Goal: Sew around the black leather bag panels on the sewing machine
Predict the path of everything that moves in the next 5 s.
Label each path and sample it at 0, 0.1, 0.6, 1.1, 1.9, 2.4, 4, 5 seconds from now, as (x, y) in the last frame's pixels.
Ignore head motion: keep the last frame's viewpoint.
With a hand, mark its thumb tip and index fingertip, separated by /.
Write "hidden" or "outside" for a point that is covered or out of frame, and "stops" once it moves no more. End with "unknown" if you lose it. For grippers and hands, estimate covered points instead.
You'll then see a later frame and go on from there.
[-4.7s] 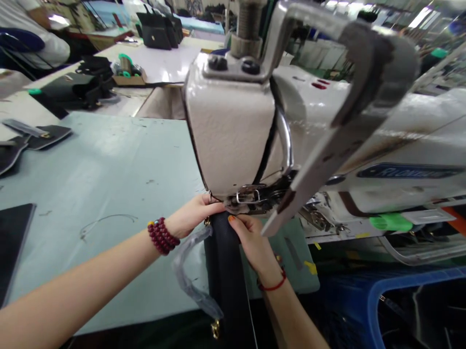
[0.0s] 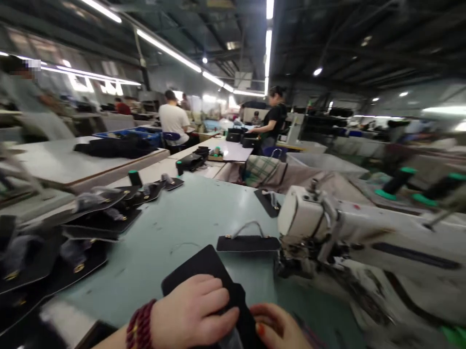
black leather bag panel with wrapped handle: (215, 291) (226, 286) (248, 332) (238, 282) (256, 244) (256, 238) stops
left hand: (230, 310)/(233, 312) (234, 303)/(241, 308) (222, 339)/(219, 339) (219, 297)/(218, 273) unknown

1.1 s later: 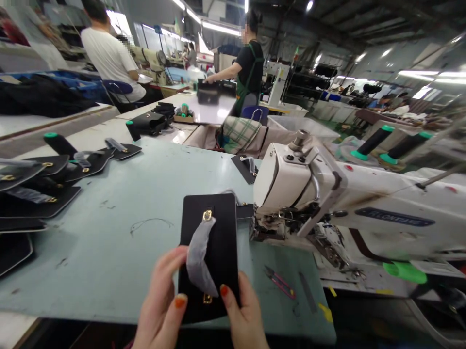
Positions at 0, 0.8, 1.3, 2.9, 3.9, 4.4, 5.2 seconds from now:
black leather bag panel with wrapped handle: (208, 256) (230, 214) (230, 208) (230, 205) (227, 207) (223, 214) (218, 227)
right hand: (223, 284)/(219, 269) (247, 243)/(244, 264) (253, 233)/(243, 250) (252, 235)/(246, 246) (250, 244)/(245, 256) (256, 245)/(251, 257) (251, 237)/(247, 256)

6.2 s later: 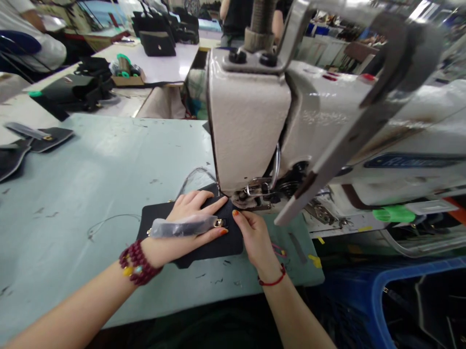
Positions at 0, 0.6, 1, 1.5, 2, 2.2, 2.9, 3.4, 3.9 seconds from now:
black leather bag panel with wrapped handle: (204, 188) (204, 188) (204, 188) (158, 179) (154, 176) (174, 128) hidden hidden hidden
black leather bag panel with wrapped handle: (191, 231) (193, 231) (198, 224) (198, 224) (198, 224) (198, 224) (204, 225) (192, 232) (192, 223)
pink thread snips: (278, 250) (278, 250) (266, 244) (258, 255) (214, 208) (220, 240) (280, 258) stops
left hand: (223, 228)/(225, 206) (223, 224)/(222, 199) (178, 233)/(187, 218) (161, 165)/(161, 165) (151, 170)/(147, 166) (171, 118)/(168, 111) (219, 230)/(214, 199) (220, 222)/(221, 208) (222, 220)/(221, 205)
right hand: (235, 212)/(232, 229) (234, 209)/(232, 228) (270, 249)/(267, 243) (262, 258)/(255, 254) (216, 200)/(212, 211) (227, 241)/(218, 255) (238, 224)/(237, 241) (238, 221)/(237, 241) (235, 224)/(235, 239)

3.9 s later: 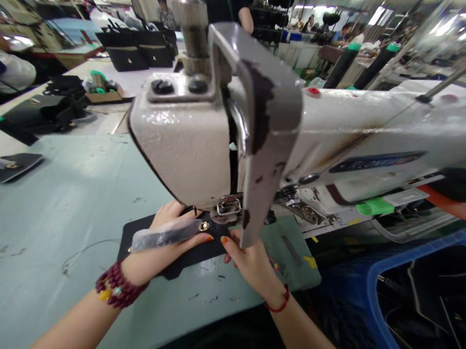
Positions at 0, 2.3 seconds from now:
black leather bag panel with wrapped handle: (175, 242) (182, 231)
left hand: (209, 234)/(208, 217) (199, 229)/(200, 224)
right hand: (224, 236)/(225, 251) (220, 217)/(221, 238)

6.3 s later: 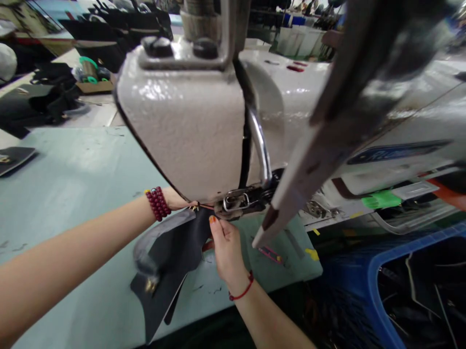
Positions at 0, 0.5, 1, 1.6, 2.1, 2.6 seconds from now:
black leather bag panel with wrapped handle: (173, 264) (207, 282) (224, 270) (217, 271) (225, 280) (225, 285)
right hand: (212, 218)/(212, 238) (221, 221)/(225, 240) (227, 228)/(238, 243) (233, 254)/(243, 269) (231, 258)/(243, 276) (233, 258)/(247, 279)

